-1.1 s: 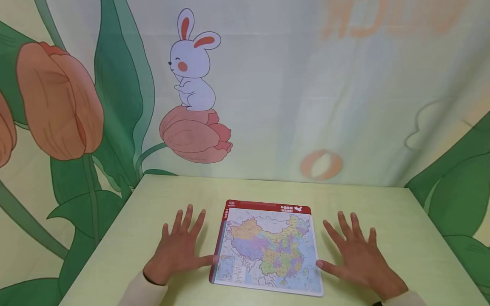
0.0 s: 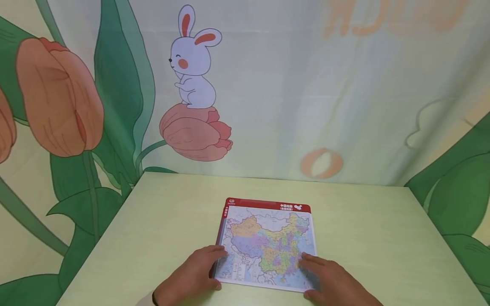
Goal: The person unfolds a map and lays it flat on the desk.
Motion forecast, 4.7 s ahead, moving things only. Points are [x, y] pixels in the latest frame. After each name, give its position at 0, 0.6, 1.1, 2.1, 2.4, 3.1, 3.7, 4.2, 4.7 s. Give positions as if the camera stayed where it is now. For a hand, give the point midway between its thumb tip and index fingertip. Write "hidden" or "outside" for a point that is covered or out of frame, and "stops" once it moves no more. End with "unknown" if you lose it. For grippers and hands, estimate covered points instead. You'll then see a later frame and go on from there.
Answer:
folding map with red border: [266, 243] [266, 243] [266, 241] [261, 238] [259, 237] stops
left hand: [228, 260] [228, 264] [232, 270] [245, 283] [251, 288] [255, 289] [217, 238] [211, 227] [211, 228]
right hand: [296, 270] [296, 272] [302, 262] [304, 237] [303, 230] [300, 226] [261, 266] unknown

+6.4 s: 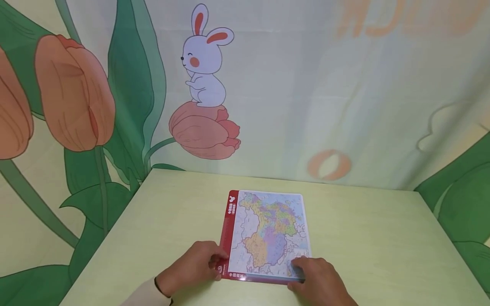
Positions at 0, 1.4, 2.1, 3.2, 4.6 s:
folding map with red border: [265, 235] [268, 235] [270, 233] [264, 231] [288, 221]
left hand: [229, 259] [226, 255] [227, 255] [219, 249] [185, 238]
right hand: [286, 266] [235, 263] [255, 266] [288, 234] [378, 233]

